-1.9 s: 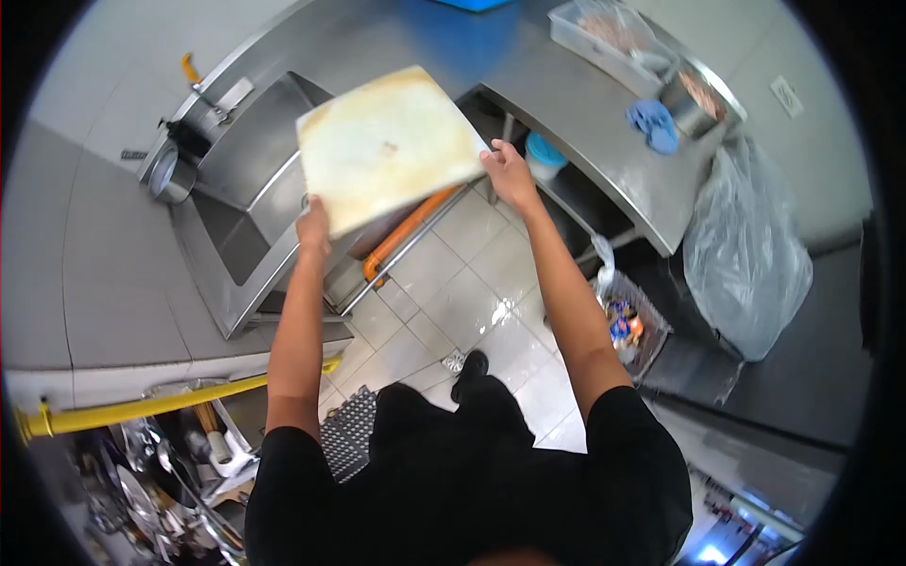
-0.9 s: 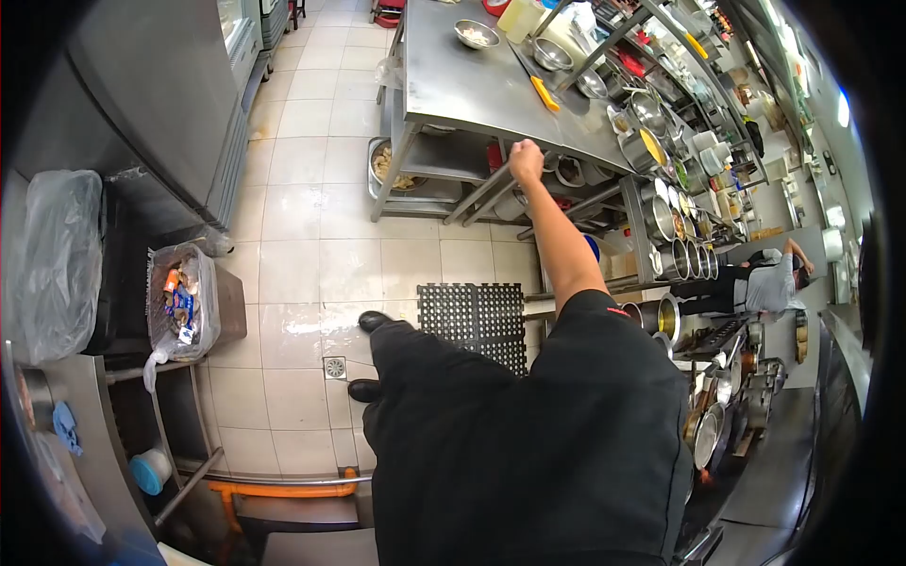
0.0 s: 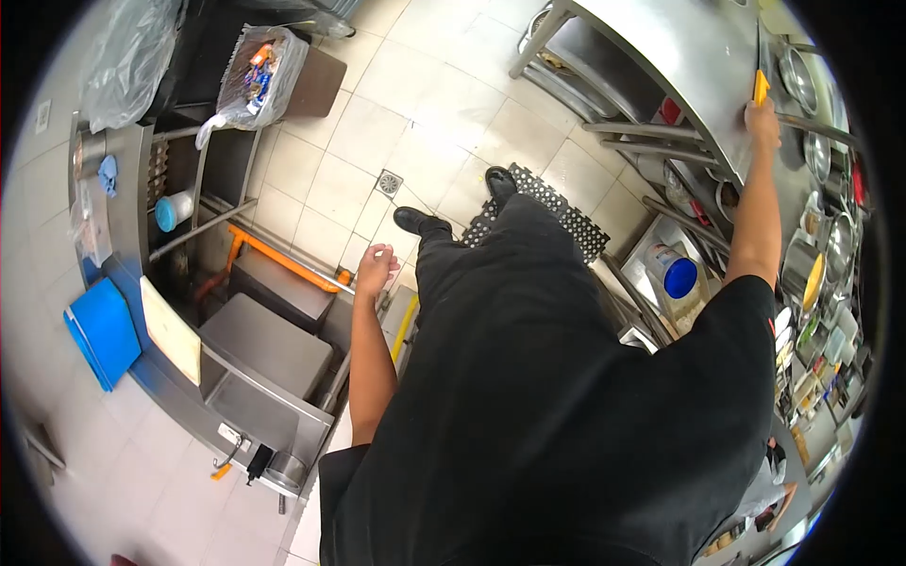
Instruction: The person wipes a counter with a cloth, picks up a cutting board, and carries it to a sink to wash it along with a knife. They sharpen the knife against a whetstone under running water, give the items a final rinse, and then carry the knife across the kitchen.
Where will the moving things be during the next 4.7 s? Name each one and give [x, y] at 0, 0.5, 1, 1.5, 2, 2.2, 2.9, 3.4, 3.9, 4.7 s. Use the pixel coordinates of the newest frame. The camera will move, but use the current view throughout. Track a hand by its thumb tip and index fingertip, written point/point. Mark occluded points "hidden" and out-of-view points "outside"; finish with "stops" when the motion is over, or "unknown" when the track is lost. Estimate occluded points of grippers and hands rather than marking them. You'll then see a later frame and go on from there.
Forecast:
chef's knife with orange handle: [762, 68] [796, 88] [342, 79] [179, 307] [213, 407] [231, 400] [233, 410] [240, 425] [240, 419] [250, 422]
left hand: [391, 247]/[387, 247] [377, 258]/[373, 258] [328, 251]/[338, 256] [273, 323]/[279, 314] [224, 413]/[224, 394] [227, 444]/[227, 425] [233, 440]/[236, 431] [233, 432]/[235, 426] [241, 412]/[241, 407] [232, 416]/[232, 415]
right hand: [747, 97]/[767, 103] [746, 108]/[754, 116] [381, 135]/[395, 134] [202, 307]/[200, 296] [207, 392]/[208, 390] [223, 391]/[223, 386] [229, 408]/[231, 407] [250, 426]/[247, 422] [234, 423]/[236, 417] [187, 381]/[184, 378]

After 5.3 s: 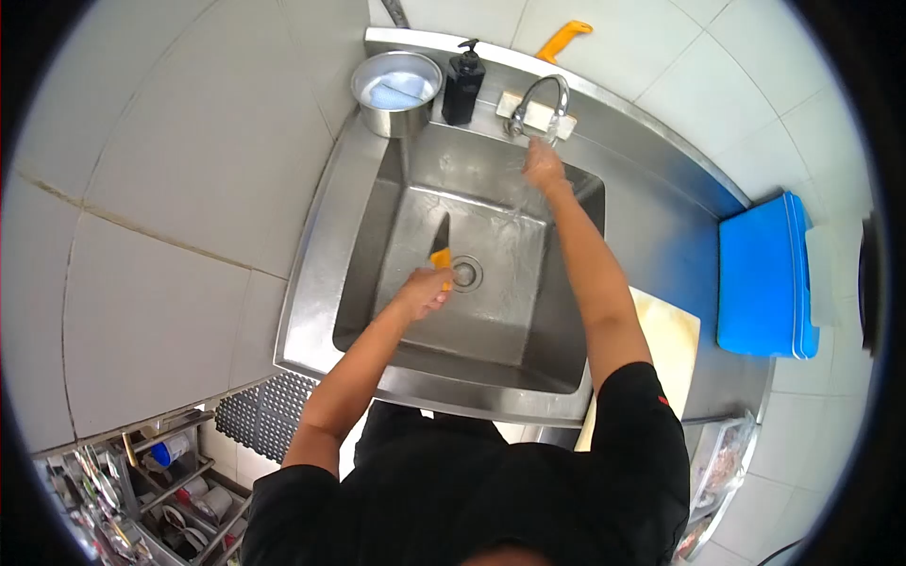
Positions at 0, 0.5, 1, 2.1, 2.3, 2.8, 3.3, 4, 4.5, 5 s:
chef's knife with orange handle: [442, 250] [501, 247] [656, 305] [672, 318] stops
pale rectangular whetstone: [537, 116] [537, 116] [537, 116] [535, 116] [539, 121] [558, 221] [521, 190] [511, 222] [532, 212] [456, 253]
left hand: [452, 275]/[447, 283] [496, 307]/[491, 301] [481, 311]/[477, 298] [514, 91]/[508, 103] [516, 95]/[516, 109] [533, 128]/[540, 137] [538, 132]/[536, 141] [510, 186]/[524, 196] [540, 208]/[537, 206] [463, 236]/[474, 248]
right hand: [528, 157]/[532, 138] [491, 262]/[495, 259] [650, 312]/[659, 299] [558, 134]/[565, 115] [573, 143]/[579, 132] [580, 214]/[584, 220] [516, 181]/[513, 171] [511, 192]/[511, 176] [550, 152]/[544, 133] [520, 166]/[530, 142]

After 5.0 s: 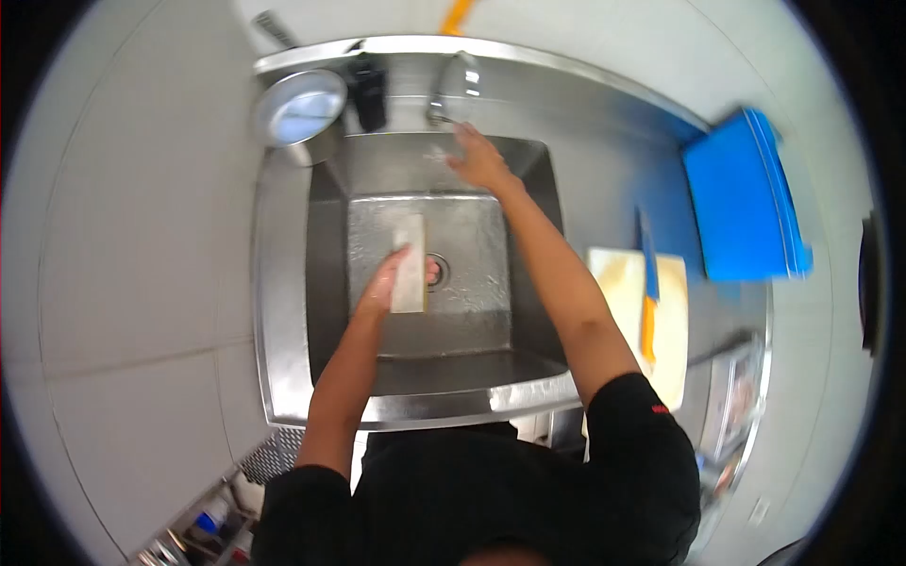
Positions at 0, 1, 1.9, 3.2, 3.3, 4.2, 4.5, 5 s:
chef's knife with orange handle: [650, 286] [663, 276] [500, 184] [503, 187] [479, 214] [470, 253] [504, 186] [483, 205]
pale rectangular whetstone: [409, 263] [464, 183] [462, 198] [468, 205] [462, 191] [453, 173] [464, 196] [460, 184]
left hand: [408, 248]/[424, 254] [453, 158]/[483, 147] [443, 162]/[488, 165] [437, 167]/[491, 172] [431, 152]/[485, 163] [423, 142]/[477, 150] [439, 161]/[488, 169] [434, 147]/[482, 155]
right hand: [450, 156]/[454, 127] [644, 316]/[653, 298] [506, 191]/[494, 219] [506, 207]/[497, 235] [489, 224]/[483, 254] [482, 274]/[485, 301] [502, 206]/[493, 233] [490, 208]/[482, 238]

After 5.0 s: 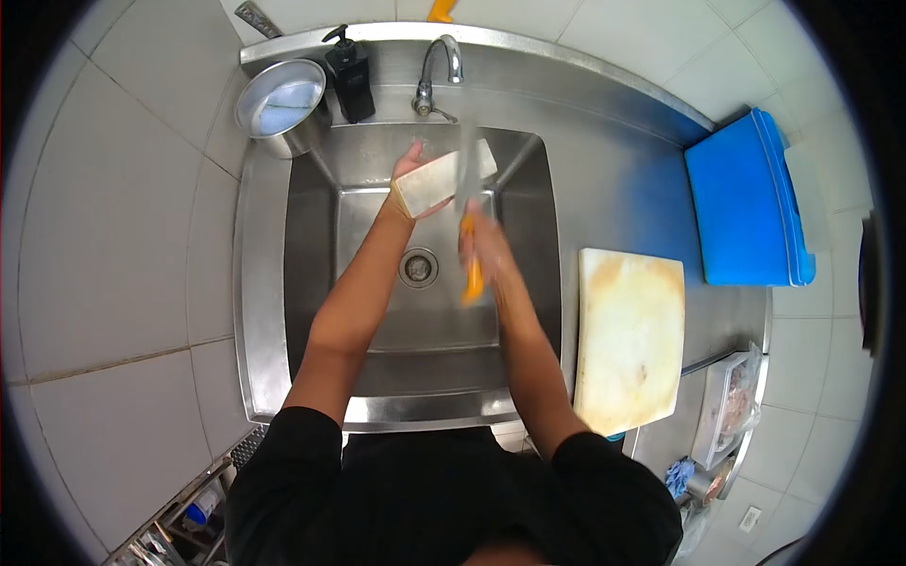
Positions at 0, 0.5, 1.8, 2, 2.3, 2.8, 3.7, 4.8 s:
chef's knife with orange handle: [469, 201] [445, 242] [526, 147] [497, 133] [492, 117] [491, 106] [459, 197] [469, 239]
pale rectangular whetstone: [444, 178] [432, 163] [409, 244] [374, 253] hidden hidden hidden [457, 153]
left hand: [418, 139]/[469, 148] [409, 130]/[462, 142] [381, 213]/[432, 214] [343, 225]/[395, 221] unknown
right hand: [476, 204]/[467, 235] [456, 265]/[455, 295] [509, 148]/[485, 155] [494, 127]/[470, 125] [480, 110]/[457, 113] [480, 105]/[460, 109] [466, 205]/[450, 227] [483, 253]/[475, 274]

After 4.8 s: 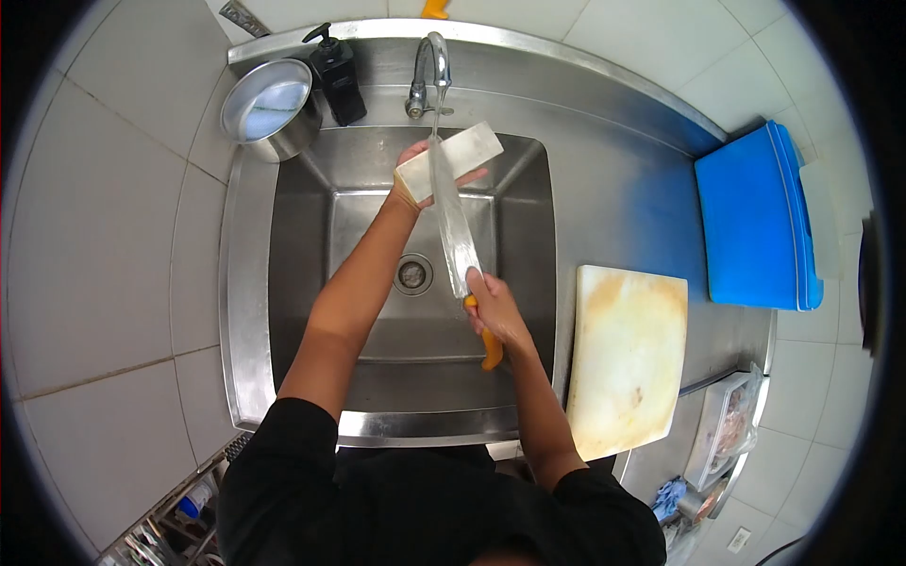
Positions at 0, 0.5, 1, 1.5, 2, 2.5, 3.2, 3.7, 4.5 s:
chef's knife with orange handle: [459, 255] [437, 260] [448, 243] [473, 211] [474, 171] [453, 224] [472, 203] [479, 174] [479, 190]
pale rectangular whetstone: [449, 161] [436, 154] [438, 181] [444, 193] [446, 167] [439, 151] [445, 185] [439, 166] [433, 173]
left hand: [434, 141]/[470, 136] [423, 131]/[462, 127] [428, 162]/[461, 163] [426, 164]/[455, 165] [432, 137]/[469, 134] [430, 125]/[466, 124] [426, 157]/[459, 155] [428, 139]/[464, 140] [421, 145]/[460, 143]
right hand: [473, 270]/[464, 291] [450, 271]/[451, 301] [459, 256]/[456, 284] [478, 216]/[466, 240] [480, 185]/[463, 210] [465, 236]/[458, 259] [477, 209]/[465, 233] [487, 178]/[472, 202] [480, 208]/[470, 236]

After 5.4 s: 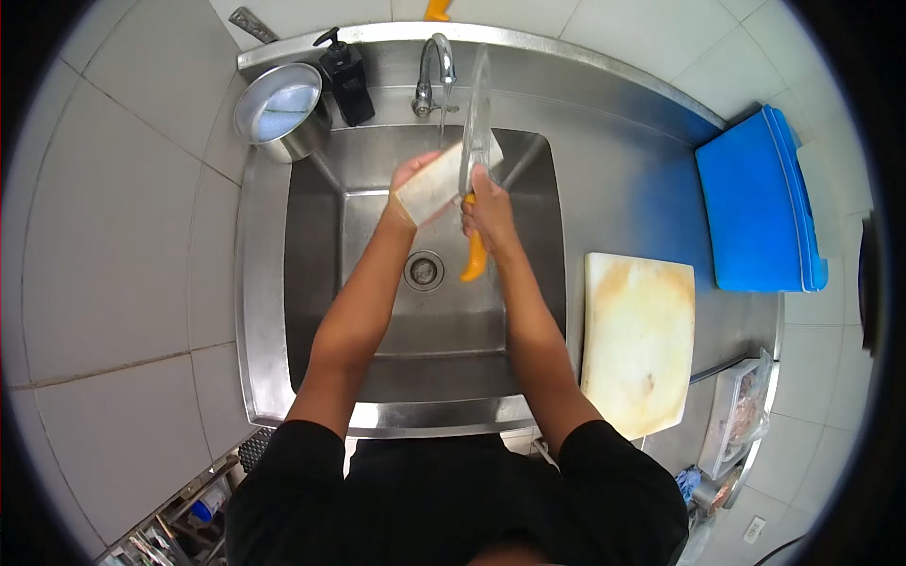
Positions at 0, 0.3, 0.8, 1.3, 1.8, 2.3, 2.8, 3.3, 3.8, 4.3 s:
chef's knife with orange handle: [474, 163] [449, 227] [461, 219] [484, 183] [474, 221] [469, 268] [470, 255] [447, 259] [464, 237] [463, 230]
pale rectangular whetstone: [446, 178] [435, 164] [440, 178] [440, 178] [441, 175] [439, 165] [439, 149] [431, 160] [443, 142] [444, 155]
left hand: [425, 153]/[461, 148] [416, 145]/[450, 139] [425, 157]/[458, 155] [424, 152]/[462, 152] [424, 147]/[460, 148] [424, 140]/[460, 141] [422, 125]/[454, 121] [410, 140]/[440, 136] [425, 123]/[461, 121] [428, 133]/[461, 129]
right hand: [473, 175]/[459, 204] [458, 244]/[461, 272] [468, 225]/[467, 251] [484, 196]/[474, 221] [481, 224]/[476, 252] [481, 276]/[483, 301] [483, 269]/[489, 297] [461, 268]/[466, 294] [477, 252]/[477, 278] [475, 246]/[476, 271]

